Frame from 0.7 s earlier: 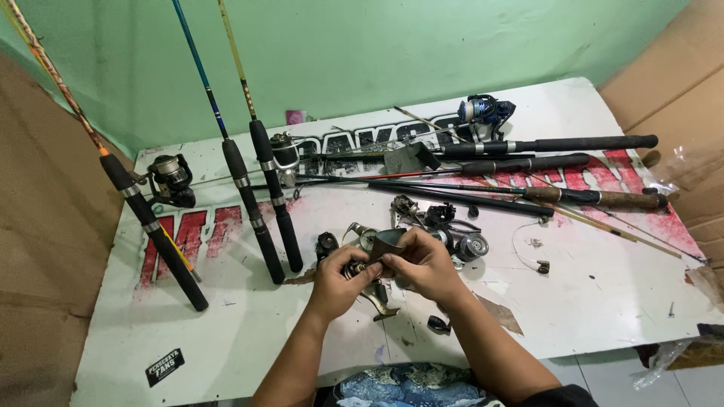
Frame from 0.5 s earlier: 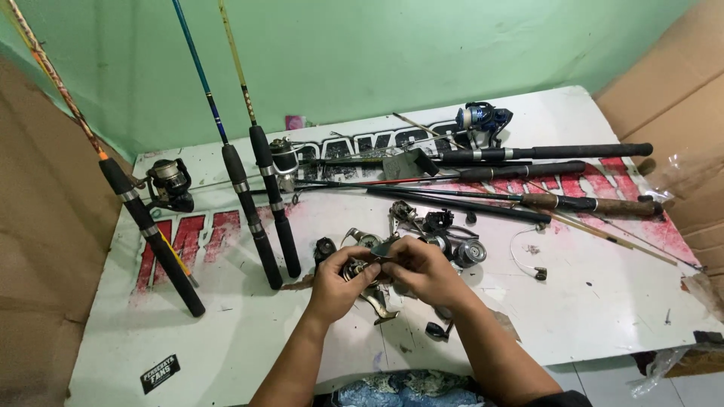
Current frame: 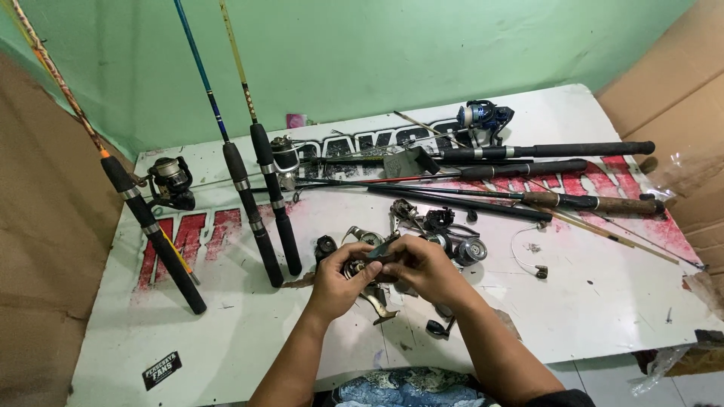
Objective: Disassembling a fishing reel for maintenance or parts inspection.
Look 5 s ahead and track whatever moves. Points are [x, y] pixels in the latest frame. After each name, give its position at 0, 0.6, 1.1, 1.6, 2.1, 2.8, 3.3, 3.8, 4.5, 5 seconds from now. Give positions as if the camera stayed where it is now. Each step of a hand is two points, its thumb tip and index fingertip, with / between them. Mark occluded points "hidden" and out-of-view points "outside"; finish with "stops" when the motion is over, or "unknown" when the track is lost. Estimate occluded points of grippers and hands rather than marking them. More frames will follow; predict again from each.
dark folded sandpaper piece: [382, 249] [407, 233] [391, 240] [389, 239] [394, 236] [389, 238] [411, 226] [400, 233] stops
metallic gold fishing reel body: [362, 278] [363, 274] [374, 284] [373, 280] [375, 283] [371, 286] [373, 266] [348, 259] stops
left hand: [378, 265]/[375, 254] [358, 241]/[357, 235] [372, 257]/[375, 258] [371, 257]/[374, 256] [372, 258]/[374, 257] [375, 260]/[371, 258] [370, 307]/[387, 237] [372, 255]/[380, 252] [384, 268]/[378, 255] [383, 265]/[377, 253]
right hand: [383, 272]/[385, 257] [396, 244]/[399, 232] [381, 255]/[387, 245] [381, 254]/[386, 242] [388, 246]/[393, 241] [379, 253]/[383, 246] [403, 232]/[403, 230] [387, 246]/[391, 240] [393, 245]/[396, 234] [394, 245]/[394, 233]

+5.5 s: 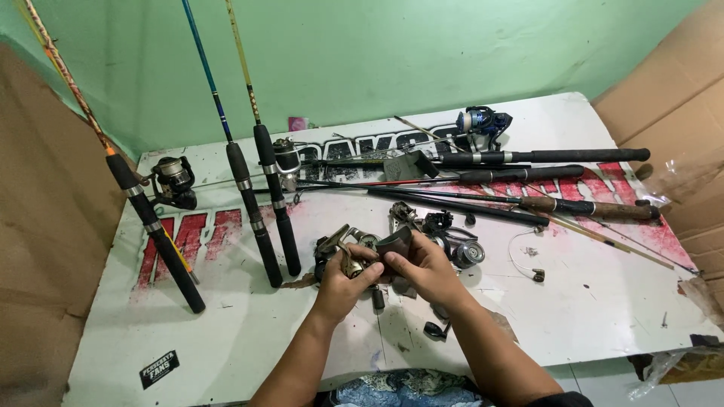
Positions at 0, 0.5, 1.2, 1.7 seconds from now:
right hand: [388, 259]/[388, 249] [387, 257]/[389, 245] [394, 247]/[393, 229] [386, 258]/[386, 238]

